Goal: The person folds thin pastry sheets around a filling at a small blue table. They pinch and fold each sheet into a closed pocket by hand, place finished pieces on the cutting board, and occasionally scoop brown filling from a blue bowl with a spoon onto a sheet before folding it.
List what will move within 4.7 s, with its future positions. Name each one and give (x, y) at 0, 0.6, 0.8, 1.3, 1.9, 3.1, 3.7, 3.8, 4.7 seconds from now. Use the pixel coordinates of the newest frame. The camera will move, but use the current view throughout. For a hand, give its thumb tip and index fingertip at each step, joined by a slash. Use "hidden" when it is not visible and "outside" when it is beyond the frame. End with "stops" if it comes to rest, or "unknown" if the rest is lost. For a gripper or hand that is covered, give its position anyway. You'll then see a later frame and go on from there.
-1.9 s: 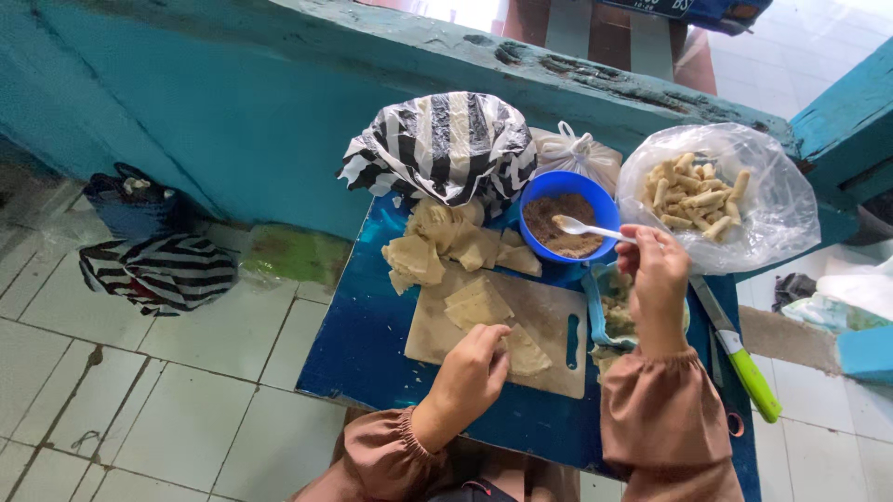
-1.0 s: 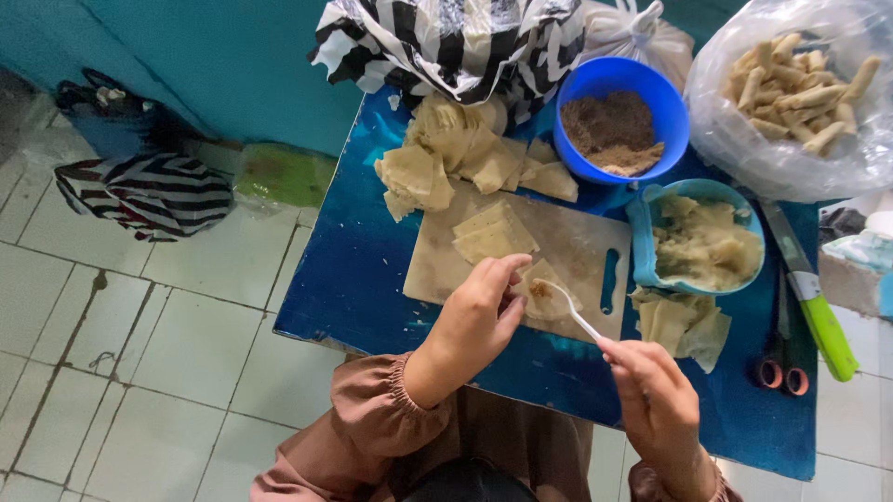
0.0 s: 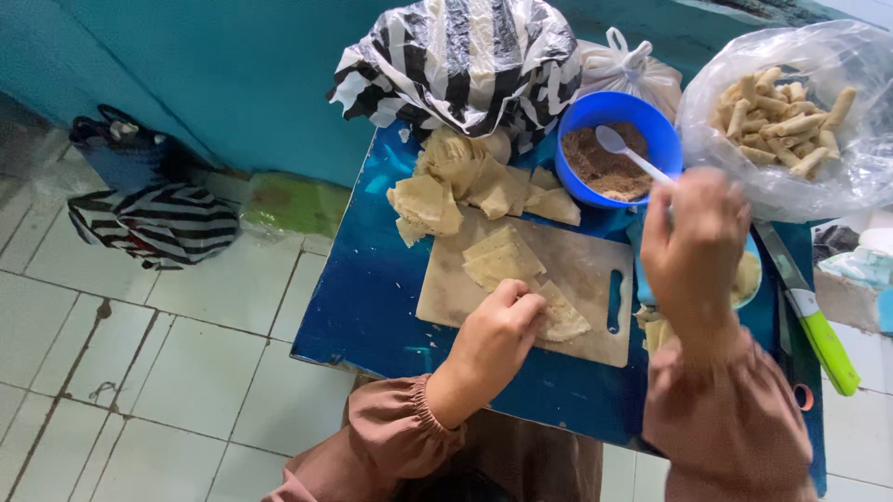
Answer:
thin pastry sheet: (558, 314) (553, 315) (550, 316) (551, 315) (554, 307) (549, 307) (549, 289) (549, 291) hidden
left hand: (541, 319)/(543, 305) (544, 321)/(540, 310) (541, 325)/(543, 299) (532, 334)/(541, 320) (531, 322)/(530, 318) (539, 313)/(548, 291) (537, 321)/(543, 279) (536, 312)/(537, 274) (475, 253)/(464, 247)
right hand: (648, 201)/(656, 200) (582, 311)/(584, 297) (566, 317)/(572, 302) (566, 339)/(564, 322) (561, 325)/(566, 318) (558, 328)/(557, 313) (558, 316)/(559, 281) (555, 306)/(557, 281) (540, 323)/(535, 310)

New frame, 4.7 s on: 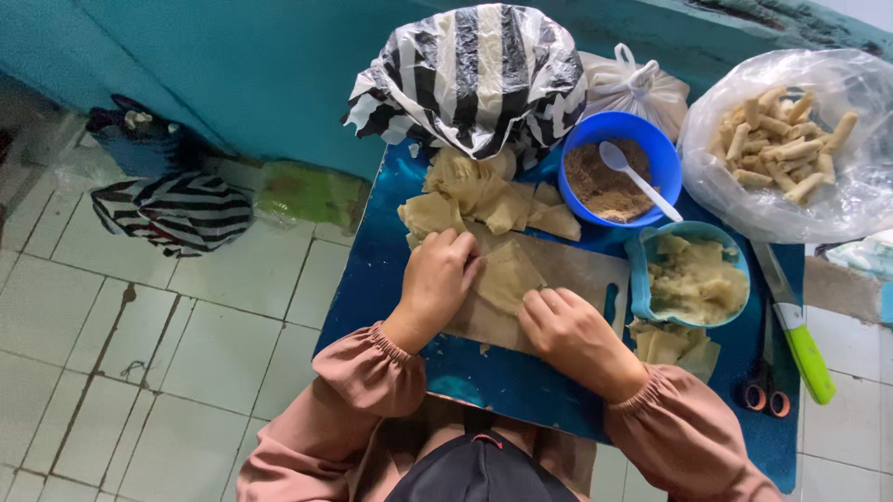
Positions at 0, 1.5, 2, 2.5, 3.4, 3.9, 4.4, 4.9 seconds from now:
white plastic spoon: (639, 181) (632, 163) (631, 272) (560, 345) (628, 188) stops
thin pastry sheet: (509, 279) (545, 321) (537, 321) (540, 321) (541, 314) stops
left hand: (481, 261)/(471, 256) (522, 310)/(513, 305) (513, 317)/(513, 292) (517, 318)/(519, 294) (530, 324)/(529, 310) (530, 327)/(529, 300) (526, 332)/(529, 322) (527, 321)/(524, 314)
right hand: (540, 331)/(536, 319) (676, 157)/(652, 158) (711, 288)/(681, 278) (592, 390)/(583, 374) (585, 304)/(595, 299) (560, 321)/(565, 301) (553, 344)/(545, 323) (542, 326)/(547, 319)

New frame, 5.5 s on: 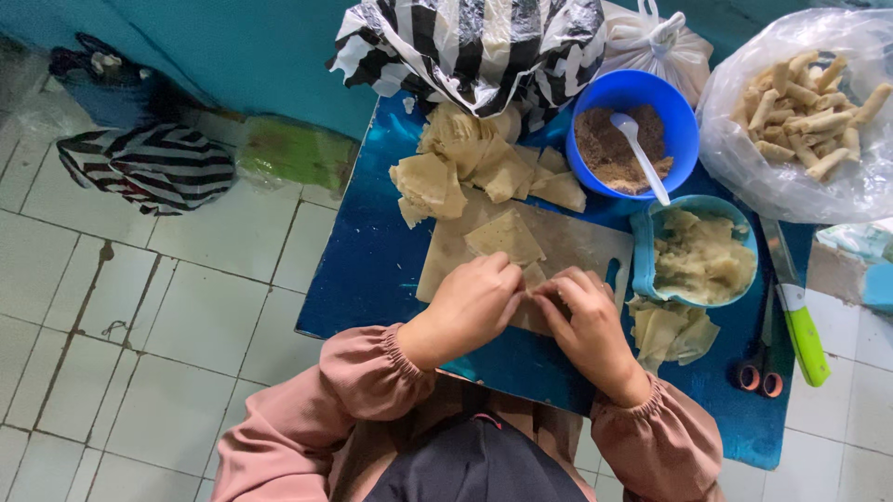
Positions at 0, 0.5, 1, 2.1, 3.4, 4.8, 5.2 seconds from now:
white plastic spoon: (639, 156) (639, 156) (639, 156) (639, 156) (645, 149) (566, 301) (555, 291)
thin pastry sheet: (532, 286) (532, 288) (533, 291) (830, 125) hidden hidden hidden
thin pastry sheet: (505, 238) (505, 238) (505, 238) (514, 239) (529, 275) (521, 272) (521, 275)
left hand: (519, 296)/(513, 286) (517, 297)/(529, 284) (511, 323)/(522, 289) (490, 240)/(484, 225) (505, 269)/(507, 264) (498, 279)/(503, 250) (505, 283)/(509, 245)
right hand: (539, 299)/(542, 291) (537, 306)/(541, 288) (537, 319)/(540, 296) (790, 186)/(788, 179) (652, 189)/(645, 169) (590, 320)/(584, 303) (578, 331)/(568, 319)

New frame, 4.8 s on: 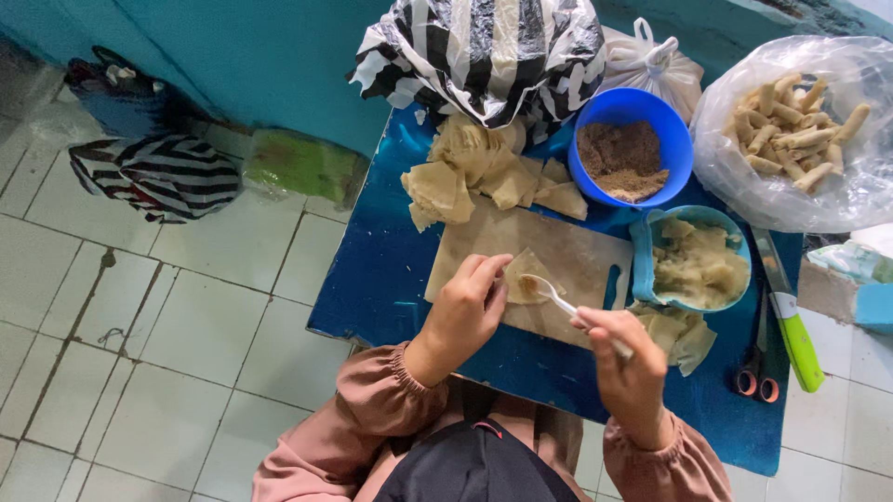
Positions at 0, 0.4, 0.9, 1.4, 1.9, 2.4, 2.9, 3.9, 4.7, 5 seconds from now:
white plastic spoon: (569, 308) (559, 297) (645, 167) stops
thin pastry sheet: (526, 279) (527, 281) (539, 277) (536, 279) (529, 277) (529, 271) (533, 268) (532, 277) (527, 252) hidden
left hand: (503, 286)/(508, 258) (510, 289)/(515, 253) (523, 286)/(525, 266) (520, 288)/(516, 281) (518, 288)/(523, 276) (509, 302)/(519, 287) (520, 280)/(516, 274) (509, 288)/(513, 277) (460, 258)/(473, 213) (459, 261)/(468, 218)
right hand: (593, 326)/(586, 310) (581, 336)/(572, 323) (668, 194)/(685, 184) (564, 273)/(568, 270) (549, 288)/(552, 269) (540, 292)/(542, 284) (533, 290)/(541, 279) (538, 289)/(542, 277) (532, 260)/(538, 249) (778, 163)/(788, 154)

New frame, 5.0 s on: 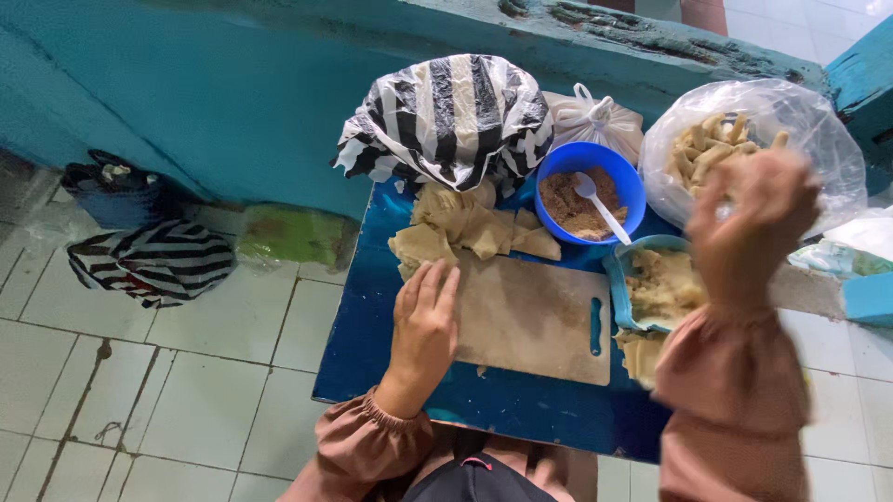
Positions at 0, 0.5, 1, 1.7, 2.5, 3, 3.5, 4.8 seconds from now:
small stack of pastry sheets: (486, 233) (475, 224) (503, 248) (519, 261) (524, 263) (517, 283) (495, 291) (446, 282)
thin pastry sheet: hidden hidden hidden hidden hidden hidden (558, 248) (490, 279)
left hand: (449, 308)/(452, 268) (435, 298)/(438, 257) (483, 233)/(505, 225) (511, 266)/(518, 239) (504, 257)/(511, 239) (506, 261)/(529, 249) (494, 254)/(509, 260) (451, 242)/(454, 251)
right hand: (711, 188)/(718, 180) (475, 235)/(482, 213) (515, 268)/(514, 257) (536, 263)/(526, 255) (564, 252)/(553, 248) (547, 263)/(533, 263) (569, 261)/(562, 255) (498, 279)/(505, 268)

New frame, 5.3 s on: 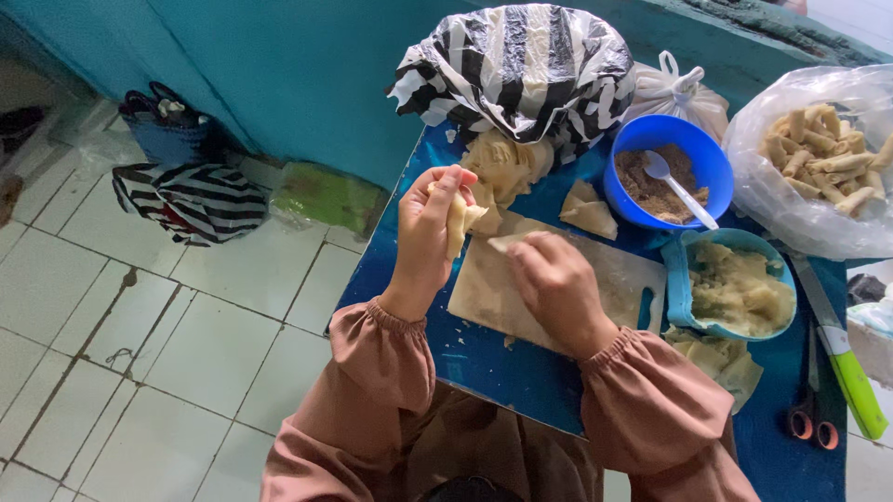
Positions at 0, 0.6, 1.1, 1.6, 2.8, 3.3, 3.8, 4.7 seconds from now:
small stack of pastry sheets: (462, 220) (477, 226) (489, 233) (513, 231) (545, 256) (516, 283) (546, 323) (583, 319)
thin pastry sheet: (508, 244) (515, 253) (520, 246) hidden (528, 219) stops
left hand: (451, 171)/(468, 181) (475, 179)/(492, 192) (484, 186)/(503, 198) (492, 191)/(539, 203) (529, 258)/(529, 248) (518, 268)/(521, 260) (528, 317)/(522, 312) (500, 311)/(498, 293)
right hand: (516, 267)/(514, 251) (541, 235)/(539, 228) (536, 221)/(537, 219) (516, 254)/(526, 241) (608, 231)/(595, 229) (627, 290)/(624, 274) (584, 298)/(578, 296) (602, 302)/(601, 297)

